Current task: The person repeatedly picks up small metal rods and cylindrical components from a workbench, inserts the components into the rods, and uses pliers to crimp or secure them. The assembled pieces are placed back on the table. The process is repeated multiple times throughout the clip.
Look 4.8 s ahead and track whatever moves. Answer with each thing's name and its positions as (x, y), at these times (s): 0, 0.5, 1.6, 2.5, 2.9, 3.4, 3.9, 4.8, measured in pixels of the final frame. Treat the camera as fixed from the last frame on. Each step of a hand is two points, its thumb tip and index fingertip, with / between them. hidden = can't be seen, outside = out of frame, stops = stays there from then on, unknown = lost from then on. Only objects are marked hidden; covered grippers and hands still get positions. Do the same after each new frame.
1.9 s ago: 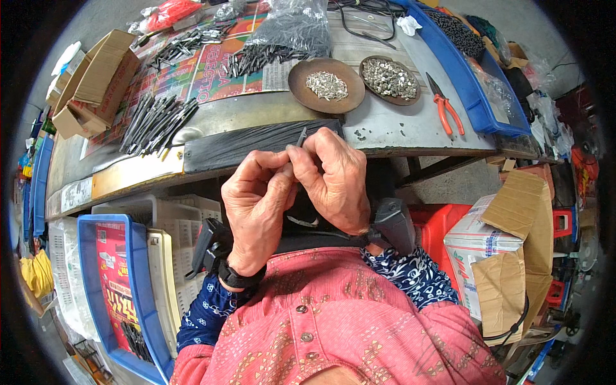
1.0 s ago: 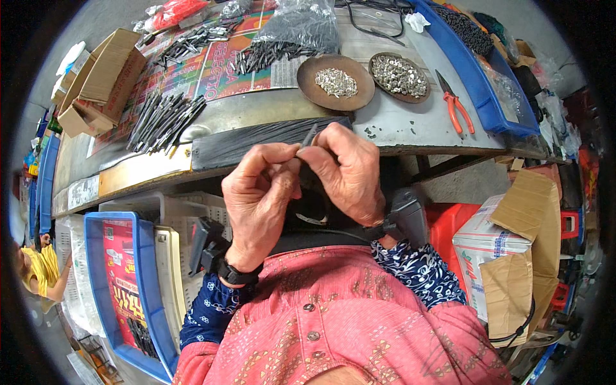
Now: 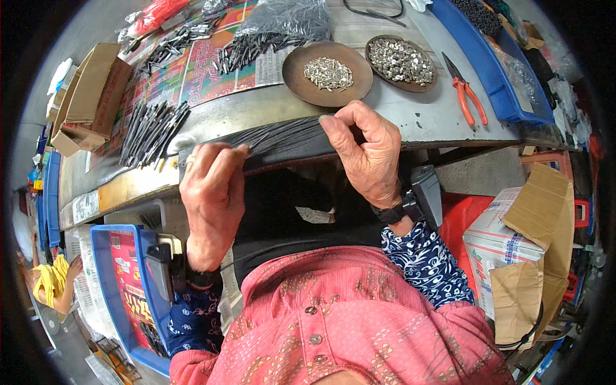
thin dark metal rod: (253, 147) (299, 123) (308, 160) hidden hidden hidden hidden hidden
left hand: (240, 161)/(249, 148) (278, 137)/(282, 131) (301, 195)/(300, 175) (124, 133)/(126, 126) (130, 127)/(130, 122) (143, 121)/(142, 115) (153, 91)/(153, 89) (160, 64)/(161, 67)
right hand: (320, 120)/(337, 128) (317, 132)/(328, 130) (298, 163)/(315, 175) (325, 129)/(337, 129) (346, 107)/(353, 91) (341, 111)/(349, 89) (346, 111)/(346, 100) (348, 102)/(352, 95)

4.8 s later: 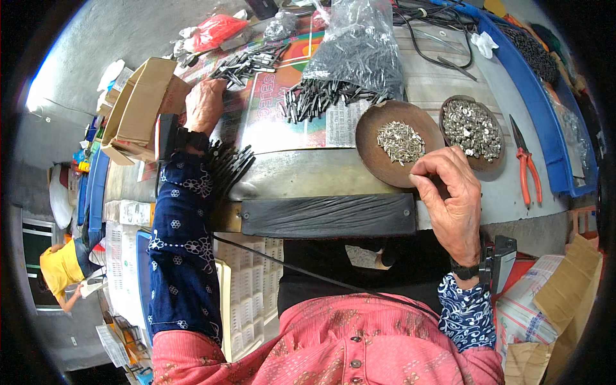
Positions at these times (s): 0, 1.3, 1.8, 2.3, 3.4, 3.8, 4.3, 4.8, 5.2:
thin dark metal rod: hidden (350, 226) (359, 239) (359, 232) (364, 236) (372, 234) stops
left hand: (221, 89)/(222, 91) (346, 240)/(348, 229) (357, 254)/(358, 237) (357, 248)/(353, 230) (361, 251)/(360, 236) (373, 243)/(371, 231) (370, 240)/(366, 244) (369, 239)/(365, 238) (374, 242)/(369, 239)
right hand: (417, 176)/(423, 172) (388, 238)/(380, 231) (377, 237)/(375, 230) (378, 235)/(376, 227) (369, 238)/(370, 225) (379, 235)/(378, 224) (456, 187)/(459, 181) (467, 163)/(478, 148) (468, 161)/(477, 151)

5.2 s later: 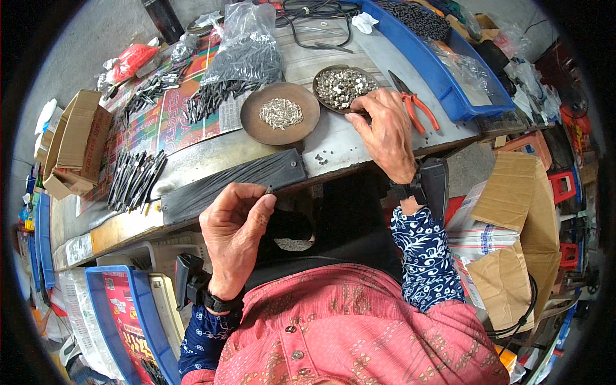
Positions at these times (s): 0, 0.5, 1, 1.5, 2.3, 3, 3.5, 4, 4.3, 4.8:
small silver metal component: hidden (347, 110) (308, 151) (286, 182) (268, 197) hidden hidden hidden hidden hidden
left hand: (272, 198)/(268, 197) (273, 201)/(270, 196) (275, 203)/(271, 194) (265, 205)/(265, 190) (263, 207)/(266, 194) (264, 211)/(267, 204) (258, 209)/(260, 194) stops
right hand: (352, 116)/(358, 106) (352, 113)/(355, 108) (316, 153)/(318, 149) (292, 185)/(292, 176) (272, 200)/(274, 191) (278, 202)/(289, 176) (276, 202)/(273, 191) (278, 203)/(271, 188) (271, 199)/(267, 192) (263, 199)/(270, 189)

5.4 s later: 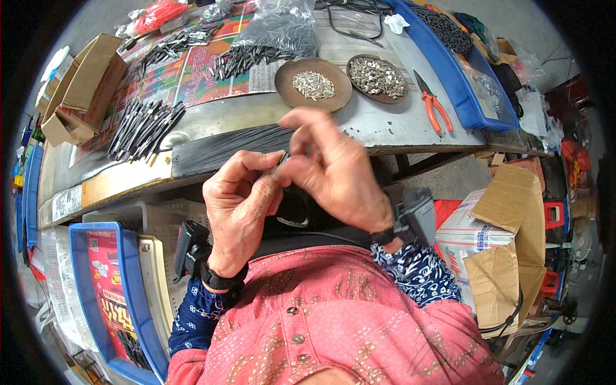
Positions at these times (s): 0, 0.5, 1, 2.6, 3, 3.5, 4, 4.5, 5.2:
thin dark metal rod: (284, 159) (266, 161) (239, 157) (244, 152) (271, 156) (287, 164) (281, 164) (284, 165) (275, 140)
short black tapered piece: hidden hidden hidden (249, 150) (277, 156) (295, 152) (288, 153) (289, 156) (282, 126)
left hand: (279, 171)/(282, 161) (261, 173)/(264, 158) (235, 168)/(237, 155) (244, 161)/(242, 149) (267, 164)/(268, 154) (281, 174)/(277, 169) (277, 176)/(273, 171) (277, 176)/(275, 175) (273, 150)/(267, 129)
right hand: (277, 163)/(288, 125) (262, 161)/(271, 120) (267, 78)/(267, 70) (262, 166)/(261, 153) (286, 150)/(286, 140) (304, 132)/(304, 131) (290, 135)/(294, 134) (289, 141)/(301, 145) (417, 99)/(427, 95)

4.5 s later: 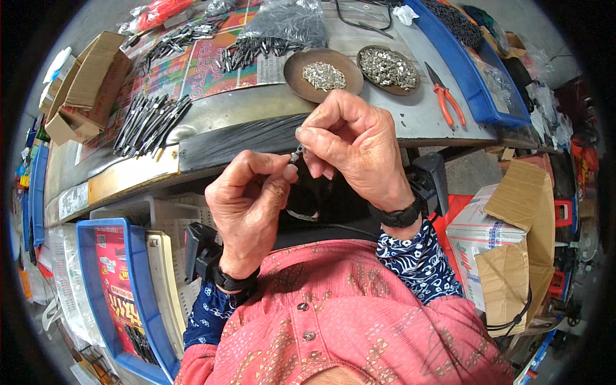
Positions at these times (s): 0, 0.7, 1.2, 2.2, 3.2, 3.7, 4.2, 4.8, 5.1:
orange-handled needle-nose pliers: (441, 91) (441, 91) (441, 94) (319, 116) (328, 91) (418, 75) (440, 93) stops
thin dark metal rod: (295, 158) (285, 132) (296, 110) (292, 128) (292, 111) (291, 104) (293, 108) (305, 124) (305, 124)
short black tapered piece: (300, 148) (293, 117) (302, 97) hidden (295, 101) (295, 93) (297, 93) (314, 111) (313, 110)
left hand: (288, 169)/(286, 168) (283, 143)/(277, 120) (294, 126)/(287, 102) (294, 132)/(292, 127) (288, 121)/(286, 116) (289, 115)/(288, 109) (290, 118)/(292, 113) (300, 134)/(299, 122) (298, 135)/(299, 124)
right hand: (300, 133)/(313, 137) (429, 91)/(439, 87) (437, 99)/(451, 88) (353, 127)/(353, 118) (349, 109)/(359, 89) (413, 89)/(423, 91) (435, 98)/(445, 104) (403, 98)/(414, 84) (387, 99)/(393, 80)

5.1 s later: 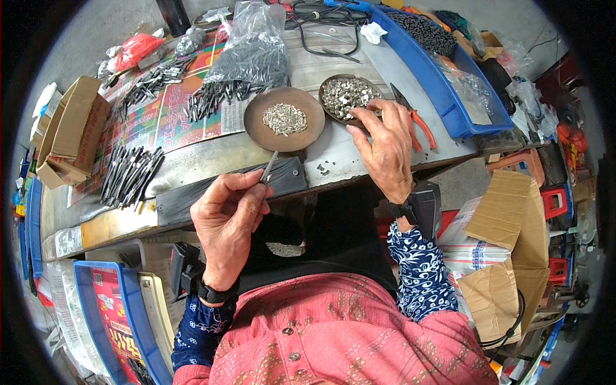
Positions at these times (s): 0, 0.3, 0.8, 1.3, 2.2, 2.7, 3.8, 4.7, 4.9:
thin dark metal rod: (266, 175) (258, 180) (247, 184) (251, 185) (276, 193) (274, 200) hidden hidden hidden
short black tapered piece: (272, 160) (266, 168) (257, 178) (260, 179) (283, 177) (282, 185) hidden hidden hidden
left hand: (260, 187)/(260, 175) (249, 193)/(249, 184) (232, 201)/(240, 188) (243, 196)/(252, 187) (269, 207)/(271, 195) (267, 224)/(264, 209) (110, 167)/(110, 164) (114, 171)/(113, 165) (129, 169)/(128, 162)
right hand: (353, 132)/(358, 111) (353, 127)/(360, 111) (356, 124)/(362, 114) (360, 122)/(364, 116) (275, 203)/(288, 194) (268, 204)/(283, 211) (295, 164)/(309, 163) (293, 155)/(294, 130) (292, 151)/(294, 128)

